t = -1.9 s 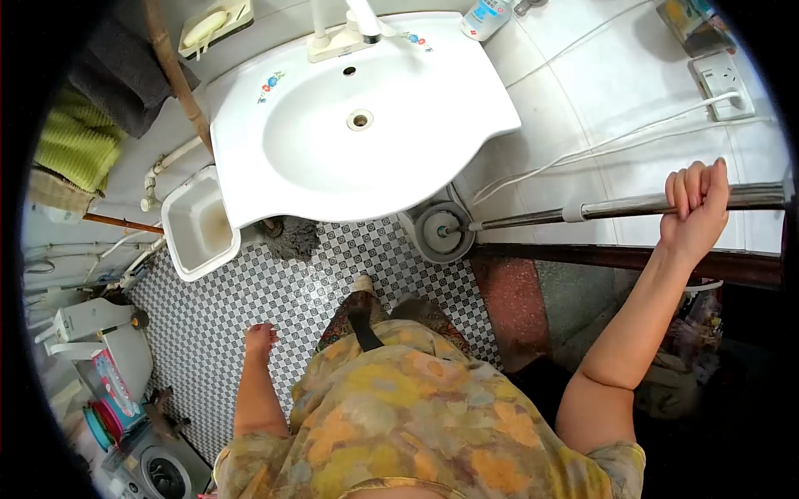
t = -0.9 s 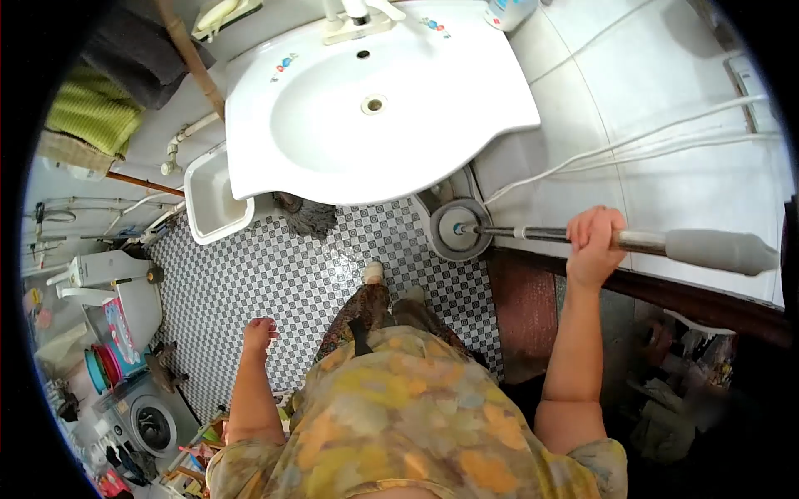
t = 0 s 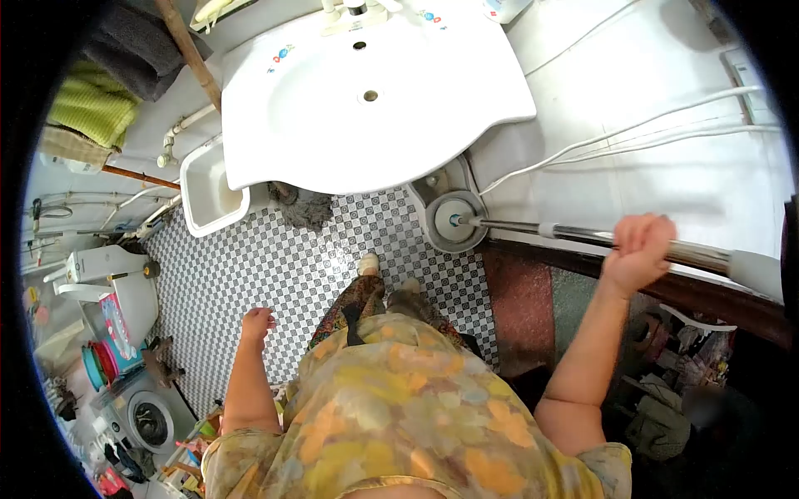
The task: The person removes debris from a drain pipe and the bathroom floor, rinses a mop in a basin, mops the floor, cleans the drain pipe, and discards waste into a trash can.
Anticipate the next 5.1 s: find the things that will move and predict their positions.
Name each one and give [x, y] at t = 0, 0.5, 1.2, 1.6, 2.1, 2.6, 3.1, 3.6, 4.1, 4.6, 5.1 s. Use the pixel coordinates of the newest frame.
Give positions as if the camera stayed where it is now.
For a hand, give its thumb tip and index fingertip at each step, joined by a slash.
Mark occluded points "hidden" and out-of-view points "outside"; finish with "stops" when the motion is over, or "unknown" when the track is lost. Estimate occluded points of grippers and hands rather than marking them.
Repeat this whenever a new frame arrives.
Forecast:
spin mop with metal handle: [552, 231] [577, 225] [567, 216] [555, 222] [569, 216] [534, 216] [530, 164] [531, 150] [525, 142] stops
left hand: [268, 311]/[270, 312] [274, 324]/[275, 325] [264, 321]/[267, 321] [263, 333]/[265, 333] [266, 325]/[268, 326] [270, 324]/[271, 324] [269, 330]/[272, 331] [268, 338]/[272, 338] [268, 350]/[271, 350] [271, 352]/[274, 353] [270, 374]/[274, 374]
right hand: [660, 219]/[648, 240] [736, 220]/[715, 259] [711, 197]/[693, 236] [644, 200]/[632, 219] [694, 192]/[680, 225] [587, 192]/[580, 206] [565, 114]/[565, 120] [567, 107]/[581, 102] [557, 101]/[569, 87] [552, 113]/[575, 104] [495, 173]/[493, 169]

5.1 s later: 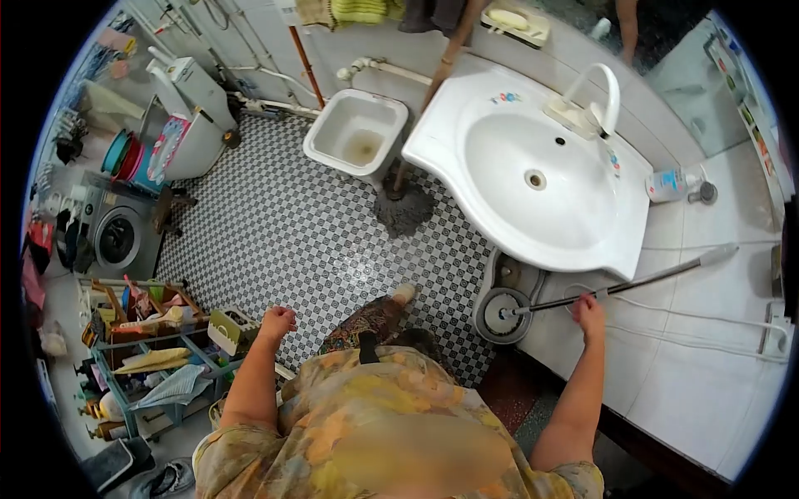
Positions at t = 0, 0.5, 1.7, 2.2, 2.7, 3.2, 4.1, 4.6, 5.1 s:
left hand: [292, 311]/[293, 314] [266, 274]/[268, 277] [199, 198]/[201, 202] [230, 152]/[232, 153] [259, 143]/[261, 143] [317, 171]/[319, 172] [322, 164]/[324, 164] [336, 155]/[339, 156] [337, 151]/[338, 152]
right hand: [579, 301]/[578, 297] [483, 341]/[487, 342] [331, 144]/[336, 142] [279, 144]/[284, 142] [281, 160]/[287, 157] [337, 159]/[345, 160] [342, 146]/[342, 146] [351, 150]/[350, 150] [338, 161]/[338, 161]

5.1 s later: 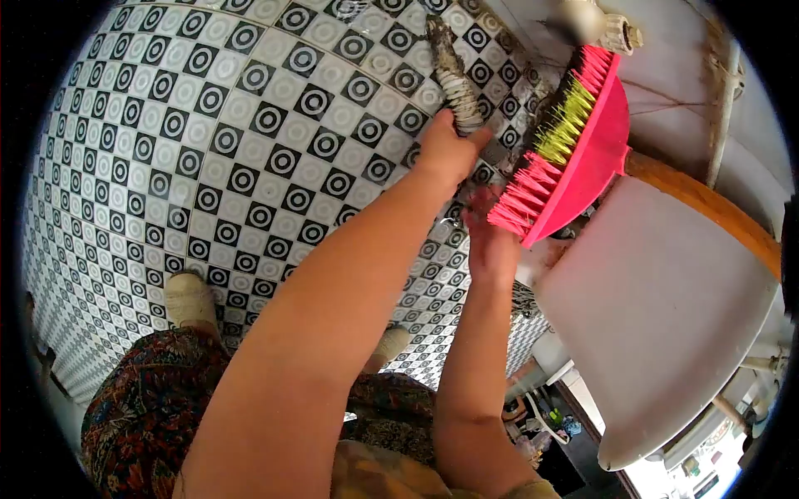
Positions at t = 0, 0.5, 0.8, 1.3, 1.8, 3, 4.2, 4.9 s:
corrugated drain hose: [464, 110] [462, 103] [458, 94] [459, 102] [454, 99] stops
left hand: [490, 133]/[477, 123] [490, 132]/[462, 125] [488, 132]/[456, 129] [487, 129]/[460, 125] [479, 120]/[454, 130] [462, 117]/[445, 133] [471, 112]/[453, 128] [470, 106]/[459, 132]
right hand: [505, 208]/[495, 196] [513, 233]/[509, 223] [511, 224]/[507, 215] stops

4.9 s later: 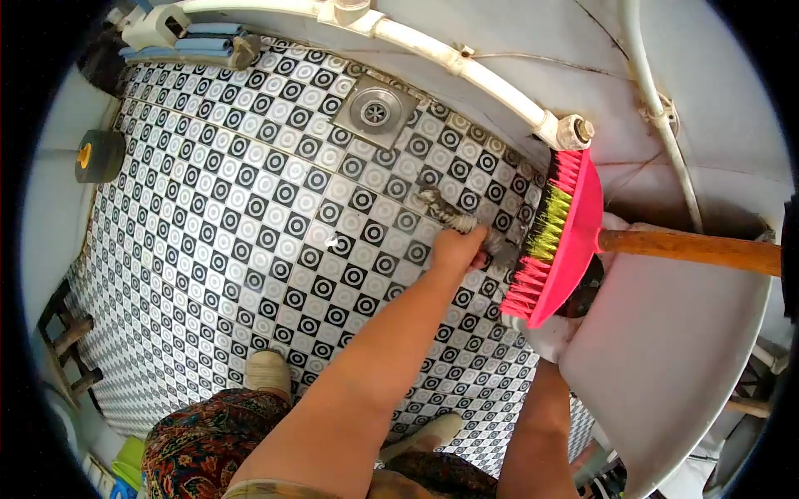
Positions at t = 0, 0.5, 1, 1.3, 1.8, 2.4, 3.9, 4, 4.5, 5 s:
corrugated drain hose: [467, 226] [465, 222] [468, 225] [464, 224] [463, 229] [464, 237] [462, 232] [462, 232] [458, 232] [448, 242]
left hand: [485, 224]/[481, 246] [484, 226]/[478, 247] [483, 227]/[477, 249] [481, 227]/[477, 249] [478, 231]/[472, 256] [441, 242]/[436, 241] [441, 230]/[440, 232] [439, 231]/[439, 234] [434, 235]/[436, 234] [424, 241]/[425, 242]
right hand: [547, 309]/[544, 305] [545, 304]/[542, 300] [530, 345]/[530, 339] [477, 406]/[474, 393] [462, 357]/[462, 340] [463, 252]/[470, 235] [457, 232]/[459, 227] [456, 231]/[458, 228] [451, 226]/[454, 227] [454, 232]/[456, 228]

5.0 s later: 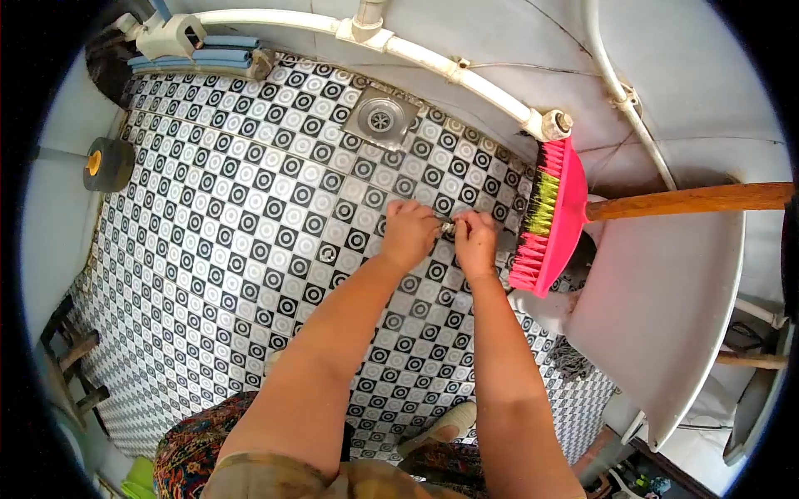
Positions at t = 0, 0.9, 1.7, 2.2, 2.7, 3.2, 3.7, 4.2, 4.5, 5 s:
corrugated drain hose: [454, 230] [464, 231] [467, 232] [478, 231] [478, 231] [477, 236] [478, 234] [473, 227] stops
small clump of dark debris: hidden hidden [400, 205] [406, 190] hidden hidden hidden hidden [427, 208] hidden
left hand: [433, 230]/[434, 231] [438, 233]/[439, 232] [395, 213]/[389, 213] [401, 192]/[398, 193] [445, 214]/[448, 210] [450, 225]/[458, 222] [446, 226]/[447, 224] [429, 201]/[429, 201] [425, 196]/[426, 194] [423, 214]/[424, 211]
right hand: [458, 222]/[460, 218] [450, 229]/[452, 227] [458, 230]/[460, 227] [457, 290]/[460, 277] [468, 259]/[473, 242] [466, 251]/[470, 230] [462, 251]/[466, 227] [456, 248]/[467, 221] [450, 287]/[456, 259] [497, 406]/[497, 384]

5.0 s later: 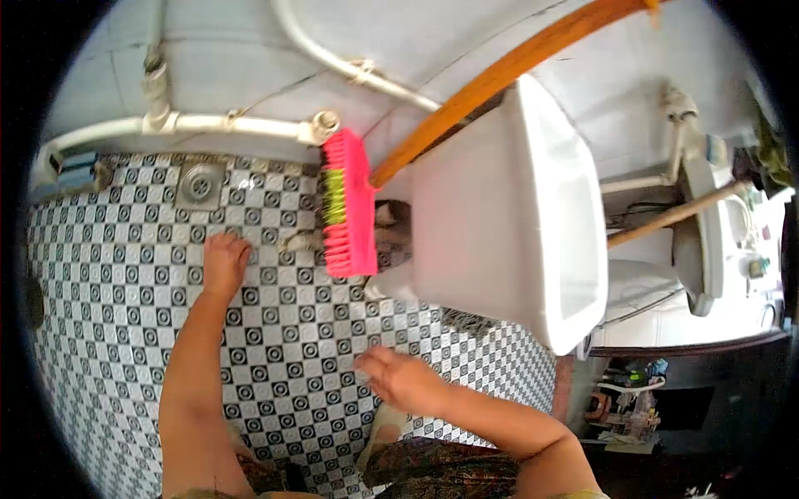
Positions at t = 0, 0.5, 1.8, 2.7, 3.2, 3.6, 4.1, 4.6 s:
left hand: [248, 251]/[248, 248] [214, 213]/[213, 214] unknown
right hand: [375, 384]/[361, 364] [438, 472]/[426, 456] unknown

